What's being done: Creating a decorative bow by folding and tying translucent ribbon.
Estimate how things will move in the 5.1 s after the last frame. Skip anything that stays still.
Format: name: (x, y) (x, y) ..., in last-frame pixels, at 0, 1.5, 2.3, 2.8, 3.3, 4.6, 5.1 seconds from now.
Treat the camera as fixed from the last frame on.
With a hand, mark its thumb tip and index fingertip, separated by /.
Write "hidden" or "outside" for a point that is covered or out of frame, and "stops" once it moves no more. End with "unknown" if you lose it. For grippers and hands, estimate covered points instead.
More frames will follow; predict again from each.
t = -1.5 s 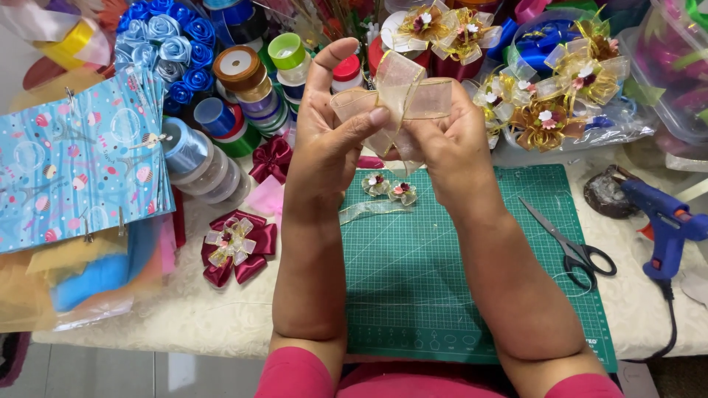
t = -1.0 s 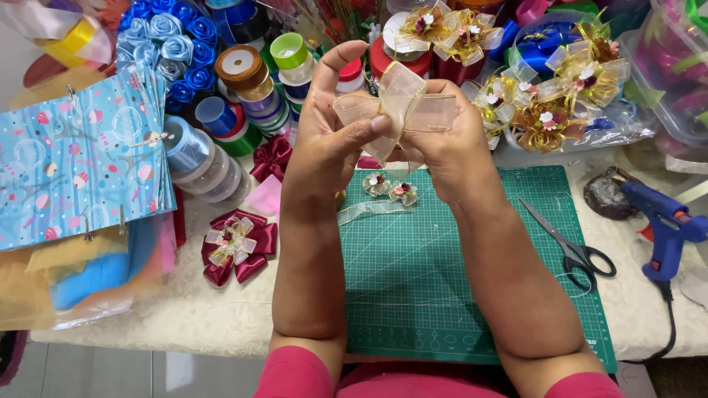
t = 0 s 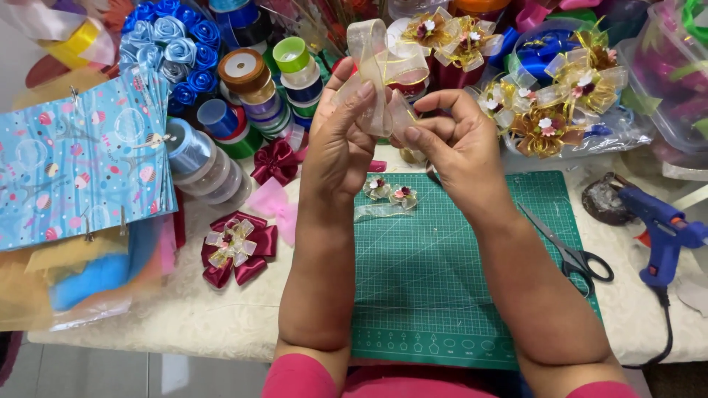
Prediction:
translucent gold-edged ribbon bow: (383, 80) (370, 85) (372, 84) (392, 84) (421, 93) (410, 88) (420, 90)
left hand: (368, 87)/(351, 62) (360, 89)/(336, 60) (359, 88)/(334, 60) (382, 93)/(370, 73) (410, 100)/(419, 73) (387, 94)/(387, 62) (402, 102)/(398, 63)
right hand: (405, 127)/(418, 108) (402, 140)/(404, 144) (407, 136)/(408, 143) (462, 98)/(460, 106) (465, 94)/(462, 97) (433, 105)/(438, 114) (433, 106)/(443, 116)

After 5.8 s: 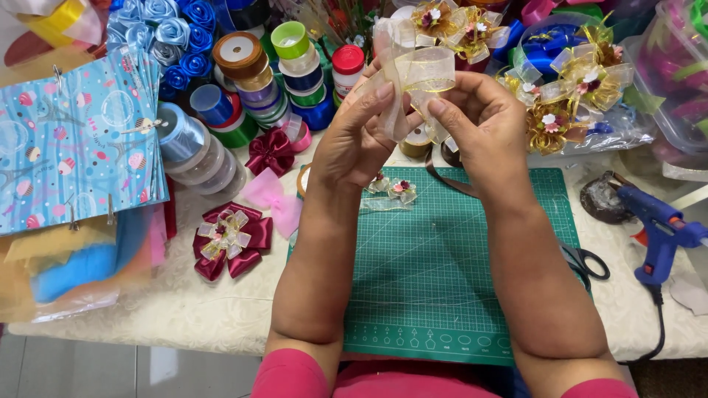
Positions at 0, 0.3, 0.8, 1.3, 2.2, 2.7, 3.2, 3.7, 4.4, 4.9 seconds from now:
translucent gold-edged ribbon bow: (409, 80) (418, 82) (424, 91) (438, 98) (433, 105) (432, 106) (429, 107) (424, 104) (417, 97) (426, 103)
left hand: (389, 89)/(394, 53) (398, 94)/(396, 58) (411, 96)/(381, 59) (440, 108)/(397, 58) (432, 116)/(412, 63) (429, 120)/(418, 64) (428, 120)/(417, 64) (426, 115)/(413, 63) (422, 109)/(394, 49) (421, 109)/(382, 42)
right hand: (430, 102)/(440, 81) (430, 104)/(450, 81) (482, 80)/(505, 62) (445, 101)/(459, 107) (430, 115)/(453, 110) (430, 116)/(450, 118) (428, 116)/(450, 118) (425, 116)/(440, 112) (465, 130)/(439, 109) (456, 103)/(468, 88)

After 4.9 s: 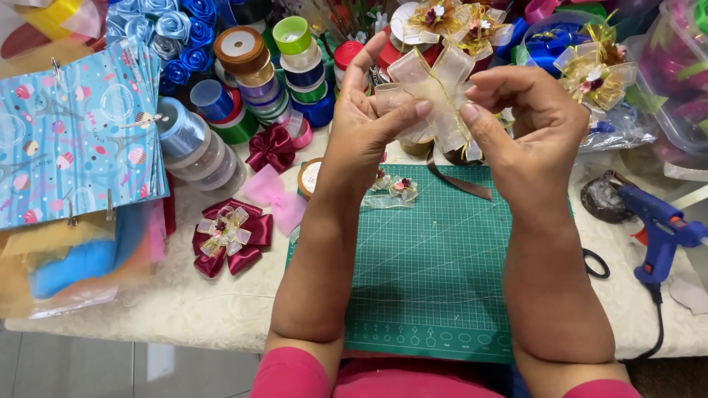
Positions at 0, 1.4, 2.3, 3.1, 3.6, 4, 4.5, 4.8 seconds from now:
translucent gold-edged ribbon bow: (430, 99) (438, 109) (430, 96) (435, 105) (439, 107) (442, 104) stops
left hand: (426, 105)/(386, 38) (442, 118)/(395, 34) (422, 103)/(378, 33) (431, 107)/(375, 37) (434, 108)/(379, 37) (440, 108)/(385, 33) (444, 102)/(379, 38) (442, 100)/(378, 34)
right hand: (461, 100)/(474, 85) (450, 101)/(456, 104) (463, 94)/(464, 55) (456, 92)/(475, 56) (441, 102)/(470, 57) (445, 98)/(480, 62) (446, 95)/(483, 63) (447, 95)/(484, 67)

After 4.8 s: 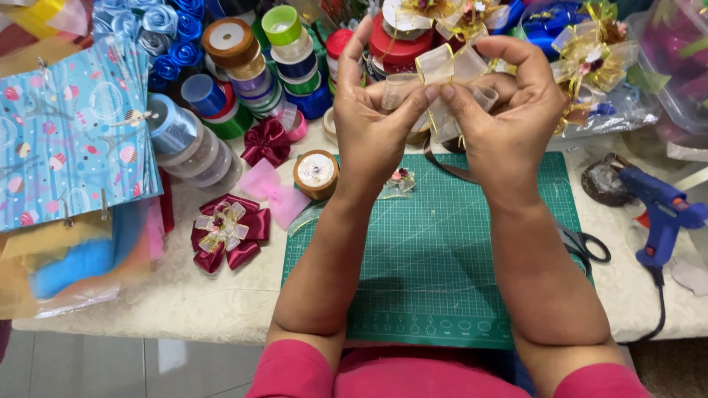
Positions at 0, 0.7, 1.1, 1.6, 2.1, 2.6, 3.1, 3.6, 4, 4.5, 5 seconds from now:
translucent gold-edged ribbon bow: (439, 86) (395, 100) (411, 106) (402, 100) (407, 115) (411, 131) (409, 136) (416, 151) stops
needle with white thread: (451, 283) (451, 283) (451, 283) (498, 292) (512, 224) (444, 105) (439, 113) (442, 149) (444, 144) stops
left hand: (435, 85)/(368, 19) (391, 88)/(327, 22) (406, 95)/(336, 23) (404, 103)/(343, 32) (407, 115)/(366, 52) (412, 127)/(378, 65) (413, 133)/(384, 64) (421, 150)/(391, 79) (422, 152)/(394, 79) (423, 154)/(396, 81) (427, 154)/(397, 81)
right hand: (441, 80)/(478, 49) (565, 215)/(564, 207) (499, 263)/(503, 262) (510, 268)/(506, 270) (483, 186)/(485, 188) (440, 139)/(443, 141) (443, 156)/(437, 153) stops

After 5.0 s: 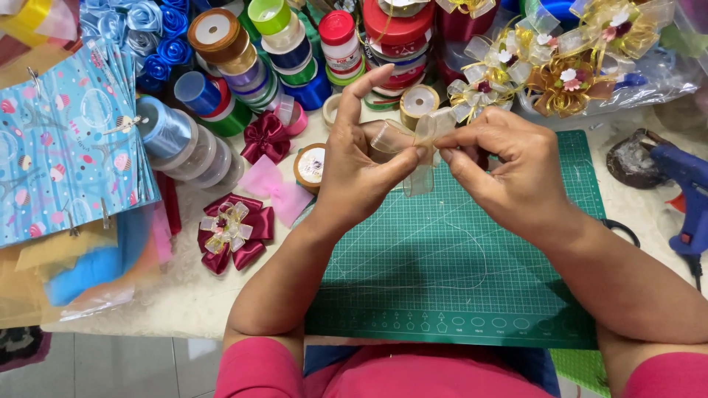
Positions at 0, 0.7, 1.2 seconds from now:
left hand: (428, 150)/(392, 70) (416, 150)/(416, 85) (424, 154)/(416, 89)

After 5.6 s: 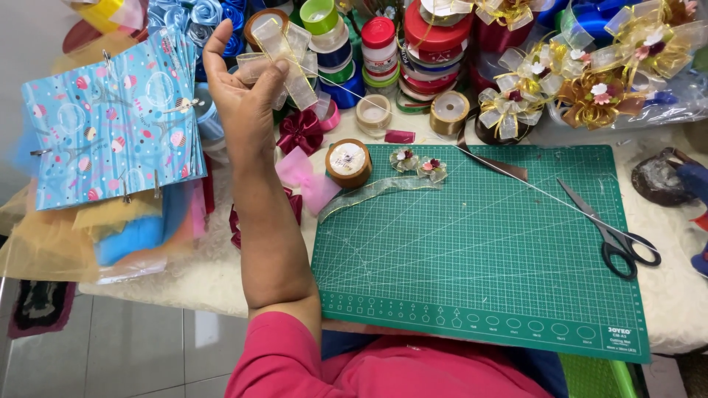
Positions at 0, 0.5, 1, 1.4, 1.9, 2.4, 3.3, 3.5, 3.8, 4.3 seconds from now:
translucent gold-edged ribbon bow: (285, 62) (286, 61) (407, 122) (422, 142) (434, 151) (434, 155) (434, 154) (434, 152) (435, 153) (433, 160)
needle with white thread: hidden hidden (555, 163) (454, 151) (453, 157) (451, 157) (449, 157) (449, 157) (449, 157) (446, 163)
left hand: (284, 64)/(231, 25) (285, 63)/(233, 26) (408, 127)/(379, 53) (422, 144)/(397, 68) (436, 151)/(412, 76) (437, 153)/(412, 76) (438, 155)/(411, 80) (436, 154)/(412, 81) (437, 155)/(414, 80) (434, 163)/(427, 89)

